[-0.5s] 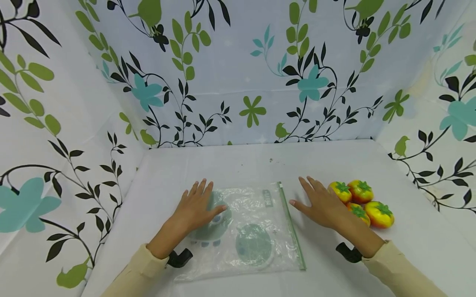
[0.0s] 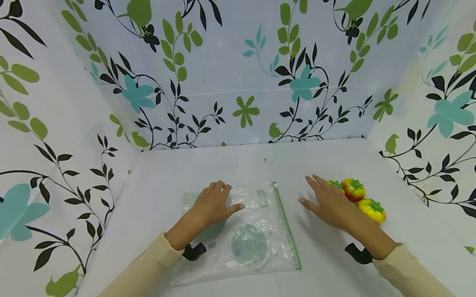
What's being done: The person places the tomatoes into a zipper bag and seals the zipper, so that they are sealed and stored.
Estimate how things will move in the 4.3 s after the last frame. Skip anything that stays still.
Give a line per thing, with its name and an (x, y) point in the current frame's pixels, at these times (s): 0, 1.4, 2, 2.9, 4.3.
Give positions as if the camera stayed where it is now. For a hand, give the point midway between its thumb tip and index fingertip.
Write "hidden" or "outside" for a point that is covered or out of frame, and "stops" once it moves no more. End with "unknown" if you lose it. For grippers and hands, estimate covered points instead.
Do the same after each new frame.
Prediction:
yellow-red tomato: (372, 211) (372, 211) (374, 211) (374, 211) (376, 203)
left hand: (233, 197) (282, 215) (280, 215) (273, 212) (269, 208)
right hand: (299, 188) (375, 202) (376, 209) (374, 210) (379, 202)

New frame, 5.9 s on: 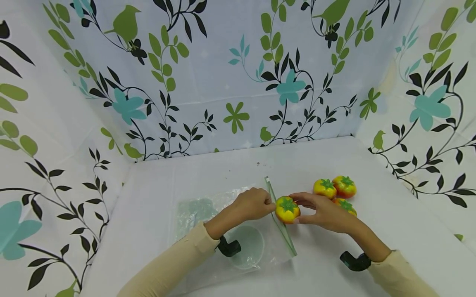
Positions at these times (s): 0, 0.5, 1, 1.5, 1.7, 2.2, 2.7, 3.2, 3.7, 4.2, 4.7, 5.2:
yellow-red tomato: (287, 210) (272, 215) (264, 220) (270, 219) stops
right hand: (288, 207) (273, 212) (270, 215) (283, 208) (300, 199) (342, 193) (351, 202) (350, 207) (345, 209) (344, 210) (344, 210) (338, 209)

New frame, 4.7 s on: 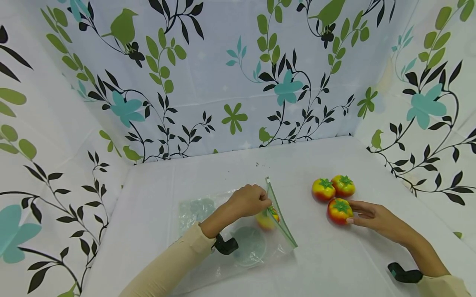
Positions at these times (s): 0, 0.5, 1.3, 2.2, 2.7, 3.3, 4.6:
yellow-red tomato: (340, 211) (334, 211) (294, 212) (273, 217) (266, 221) stops
right hand: (343, 210) (337, 208) (297, 211) (275, 215) (270, 217) (282, 209) (348, 183)

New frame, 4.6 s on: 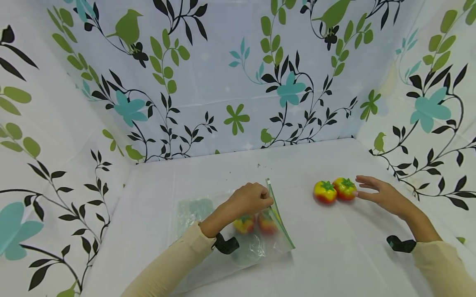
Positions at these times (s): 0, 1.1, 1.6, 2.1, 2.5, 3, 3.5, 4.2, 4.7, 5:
yellow-red tomato: (344, 189) (345, 189) (346, 188) (352, 190) (351, 196) (327, 204) (297, 209) (282, 214) (272, 216) (269, 217)
right hand: (350, 185) (346, 189) (348, 188) (354, 190) (353, 196) (329, 203) (298, 209) (284, 213) (273, 215) (270, 215)

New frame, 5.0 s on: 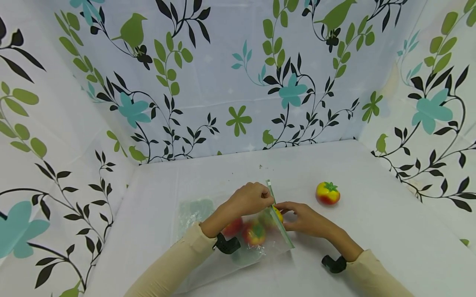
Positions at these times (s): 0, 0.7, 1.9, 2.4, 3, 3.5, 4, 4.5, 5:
yellow-red tomato: (328, 193) (328, 193) (328, 193) (328, 194) (327, 193) (324, 195) (310, 198) (294, 209) (281, 214)
right hand: (272, 216) (281, 211) (333, 188) (329, 192) (329, 194) (326, 194) (310, 198) (295, 208) (281, 213)

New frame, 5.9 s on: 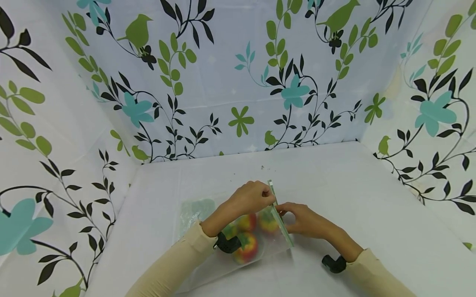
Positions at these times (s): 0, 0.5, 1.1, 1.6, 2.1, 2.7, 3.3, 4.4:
clear zipper bag with green seal: (234, 235) (234, 235) (232, 236) (232, 236) (233, 241) (239, 248) (238, 248) (242, 245)
yellow-red tomato: (227, 234) (227, 234) (227, 234) (227, 234) (227, 233) (245, 245) (235, 247) (239, 241)
yellow-red tomato: (245, 247) (245, 247) (245, 247) (245, 247) (252, 249) (273, 243) (265, 243) (265, 232)
yellow-red tomato: (246, 221) (246, 221) (246, 221) (246, 221) (245, 220) (249, 227) (239, 232) (235, 225)
yellow-red tomato: (269, 220) (271, 220) (271, 220) (271, 220) (270, 215) (262, 209) (254, 213) (250, 210)
left hand: (266, 201) (267, 204) (269, 201) (258, 184) (249, 188) (226, 193) (214, 193) (206, 196)
right hand: (271, 219) (285, 219) (287, 252) (277, 257) (279, 246) (290, 218) (277, 209) (278, 201)

